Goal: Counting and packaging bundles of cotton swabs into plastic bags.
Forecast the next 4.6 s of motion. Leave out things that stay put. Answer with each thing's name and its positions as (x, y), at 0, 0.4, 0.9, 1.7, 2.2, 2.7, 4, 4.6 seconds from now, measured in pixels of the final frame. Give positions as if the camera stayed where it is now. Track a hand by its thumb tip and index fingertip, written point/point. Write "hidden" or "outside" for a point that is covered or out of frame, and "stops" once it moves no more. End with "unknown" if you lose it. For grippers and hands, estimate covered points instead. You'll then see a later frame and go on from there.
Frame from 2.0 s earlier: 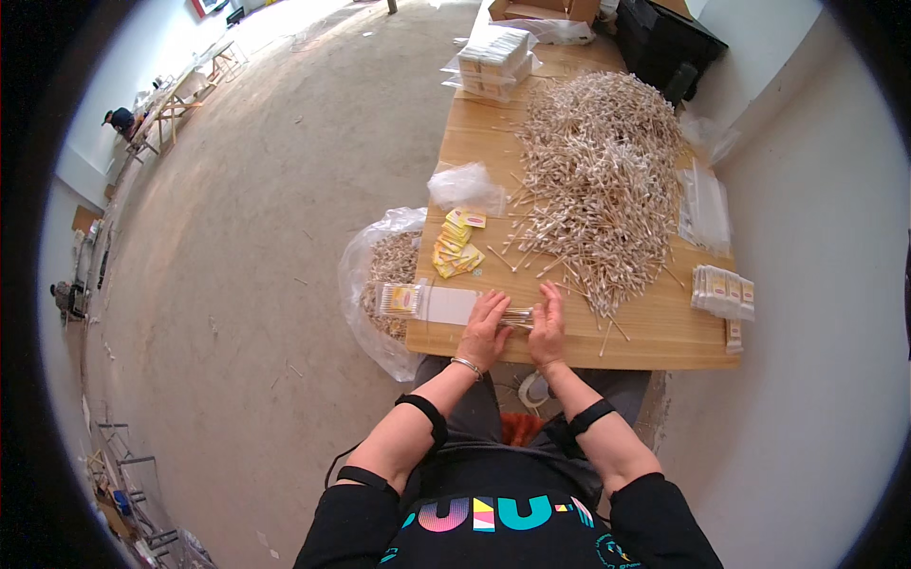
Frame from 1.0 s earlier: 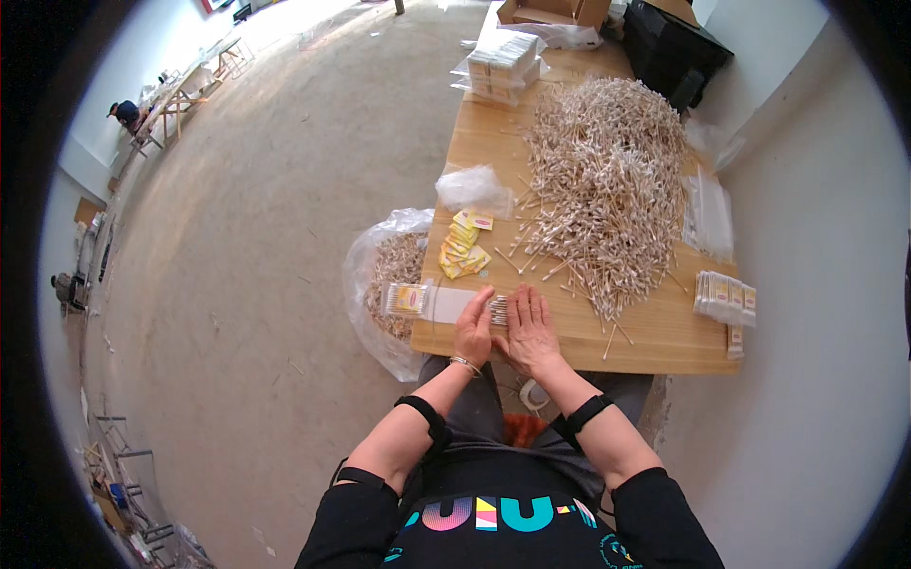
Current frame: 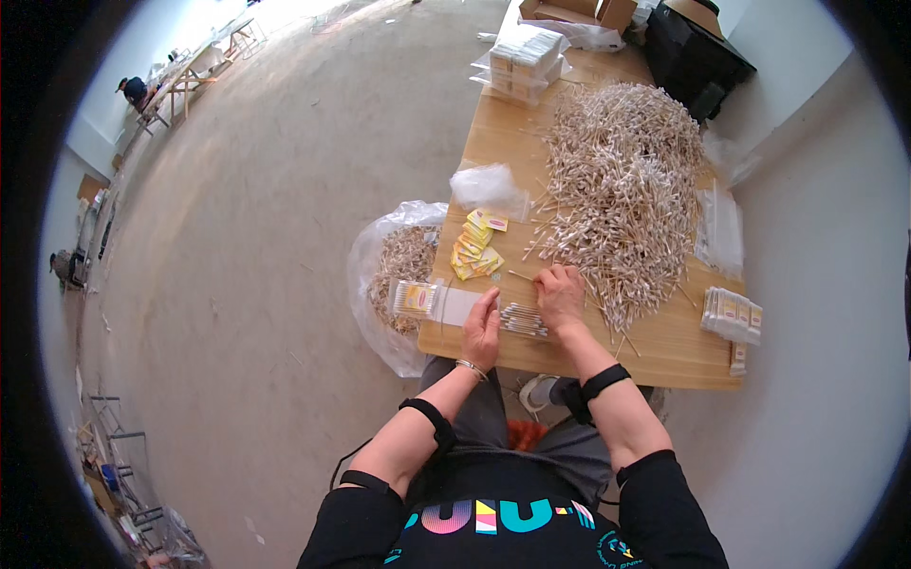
bundle of cotton swabs: (522, 320) (523, 320) (514, 317) (511, 313) stops
right hand: (538, 283)/(538, 281) (550, 310)/(547, 302) (531, 308)/(545, 285) (529, 304)/(539, 279) (500, 338)/(527, 299) (497, 339)/(525, 298) (501, 348)/(523, 300) (504, 346)/(524, 299)

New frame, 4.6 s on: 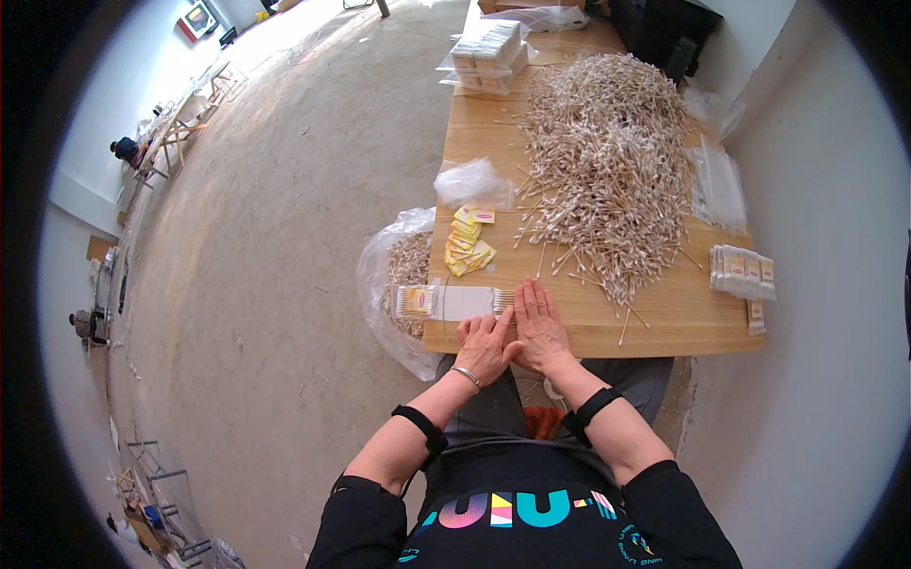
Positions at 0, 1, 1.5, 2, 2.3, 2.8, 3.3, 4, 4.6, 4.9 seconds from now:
bundle of cotton swabs: (507, 300) (507, 301) (508, 302) (510, 305) (506, 309) (480, 305) (461, 305) (449, 304) (447, 304) hidden
left hand: (520, 346)/(509, 308) (516, 329)/(508, 298) (508, 326)/(509, 293) (505, 322)/(504, 295) (492, 301)/(485, 278) (464, 290)/(466, 272) (425, 290)/(418, 269) (412, 285)/(420, 277) (409, 283)/(423, 275) (412, 281)/(427, 274)
right hand: (512, 336)/(523, 286) (512, 332)/(524, 287) (509, 333)/(524, 285) (507, 342)/(524, 293) (498, 340)/(521, 293) (473, 332)/(496, 291) (457, 332)/(484, 289) (436, 332)/(464, 288) (450, 300)/(461, 270) (423, 300)/(434, 272)

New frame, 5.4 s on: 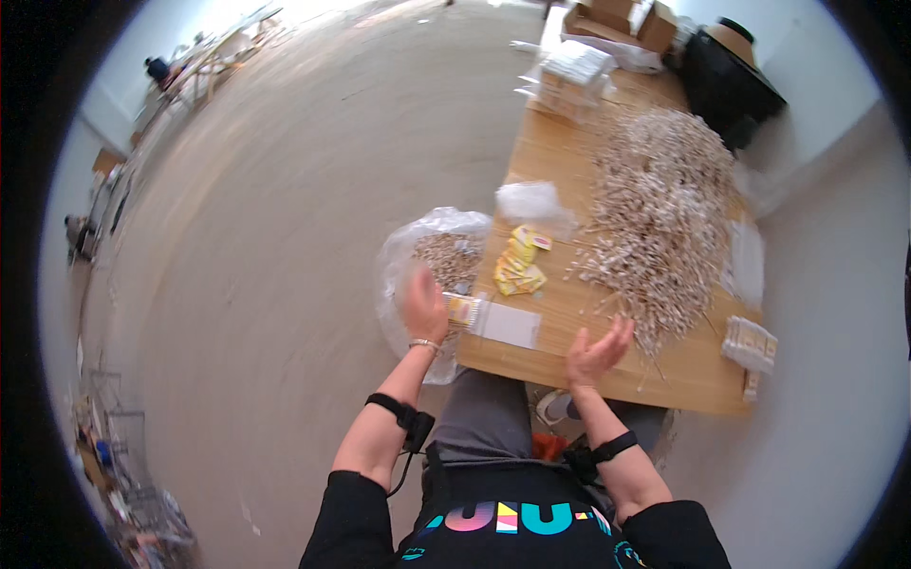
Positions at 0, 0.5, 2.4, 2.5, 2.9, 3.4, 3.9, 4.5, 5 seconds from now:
left hand: (436, 286)/(426, 270) (554, 352)/(563, 325) (555, 335)/(557, 332) (555, 335)/(557, 332) (557, 338)/(562, 327) (560, 337)/(567, 323) (557, 335)/(565, 328) (558, 345)/(570, 333) (563, 348)/(567, 312)
right hand: (584, 330)/(621, 316) (586, 351)/(592, 337) (607, 330)/(602, 324) (610, 330)/(605, 323) (594, 323)/(589, 316) (588, 367)/(598, 353) (599, 333)/(600, 331) (598, 327)/(597, 323) (583, 322)/(577, 312)

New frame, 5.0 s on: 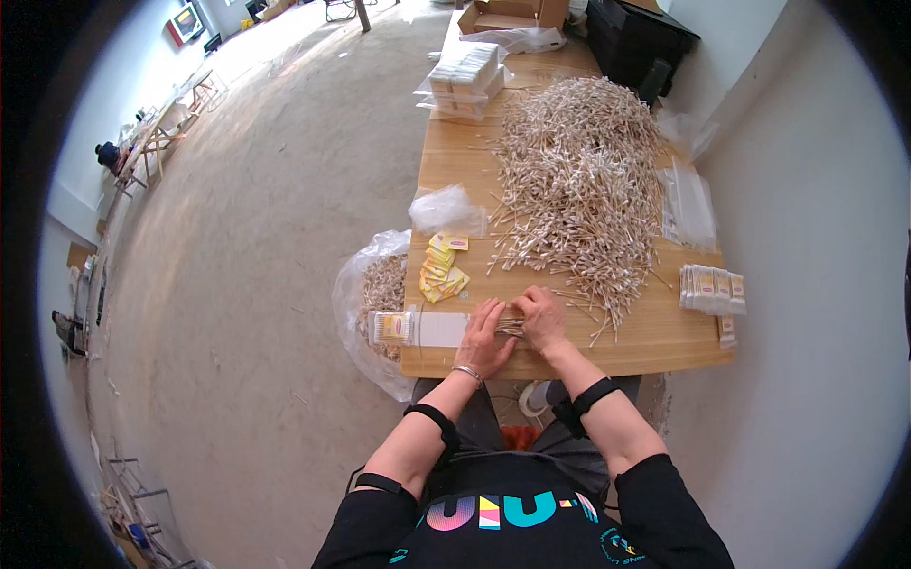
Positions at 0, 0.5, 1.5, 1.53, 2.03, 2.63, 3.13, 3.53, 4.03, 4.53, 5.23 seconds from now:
left hand: (510, 338)/(503, 303) (505, 334)/(501, 305) (475, 315)/(474, 297) (475, 315)/(474, 297) (506, 327)/(508, 303) (476, 312)/(472, 292) (471, 305)/(473, 289) stops
right hand: (528, 309)/(519, 300) (529, 318)/(537, 298) (492, 356)/(510, 303) (494, 357)/(513, 304) (534, 323)/(555, 295) (522, 313)/(532, 288) (505, 342)/(528, 298) (490, 353)/(507, 306) (499, 342)/(514, 303) (527, 307)/(532, 287) (515, 322)/(513, 300)

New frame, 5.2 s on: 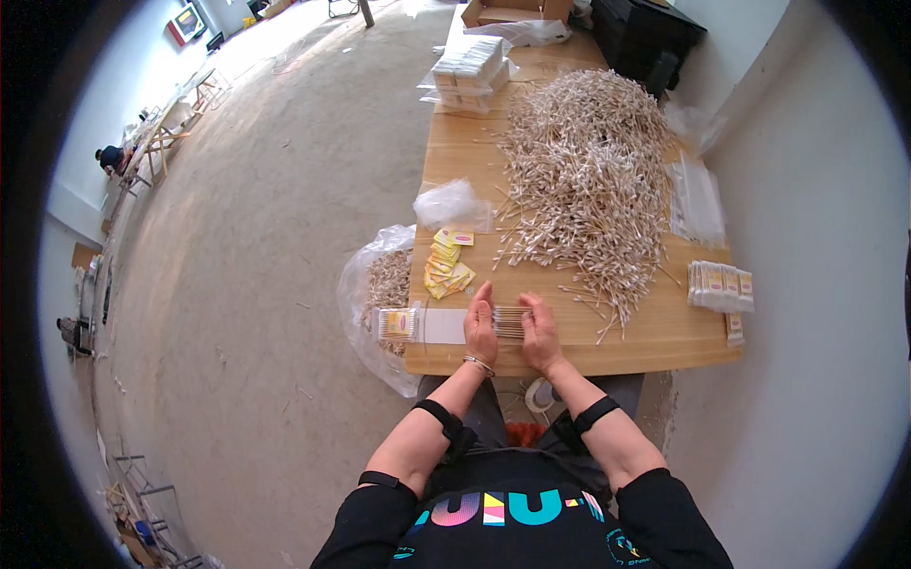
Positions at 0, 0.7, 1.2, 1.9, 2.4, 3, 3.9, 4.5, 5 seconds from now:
left hand: (480, 300)/(486, 283) (477, 297)/(487, 284) (476, 300)/(485, 285) (487, 303)/(490, 287) (508, 366)/(507, 336) (516, 367)/(506, 331) (515, 358)/(503, 322) (516, 351)/(502, 318) (511, 345)/(499, 312)
right hand: (521, 318)/(520, 296) (494, 349)/(510, 305) (544, 304)/(547, 289) unknown

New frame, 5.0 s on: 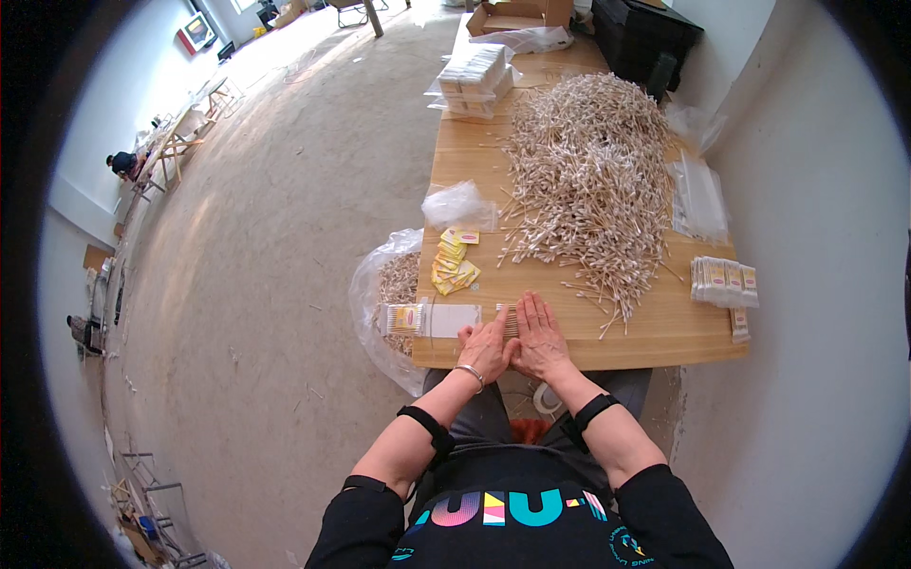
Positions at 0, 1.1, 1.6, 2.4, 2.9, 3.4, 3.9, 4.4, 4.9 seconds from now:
bundle of cotton swabs: (510, 319) (505, 324) (466, 321) (444, 323) (430, 323) (430, 319) hidden hidden hidden
small plastic swab bag with yellow label: (404, 319) (404, 319) (404, 319) (423, 322) (419, 322) (414, 320) (412, 318) (405, 317) (401, 317)
left hand: (516, 341)/(504, 309) (495, 317)/(486, 293) (449, 306)/(450, 289) (405, 304)/(409, 295) (403, 304)/(406, 296) (404, 302)/(417, 294) (392, 319)/(392, 320) (422, 316)/(426, 321) (419, 313)/(423, 317)

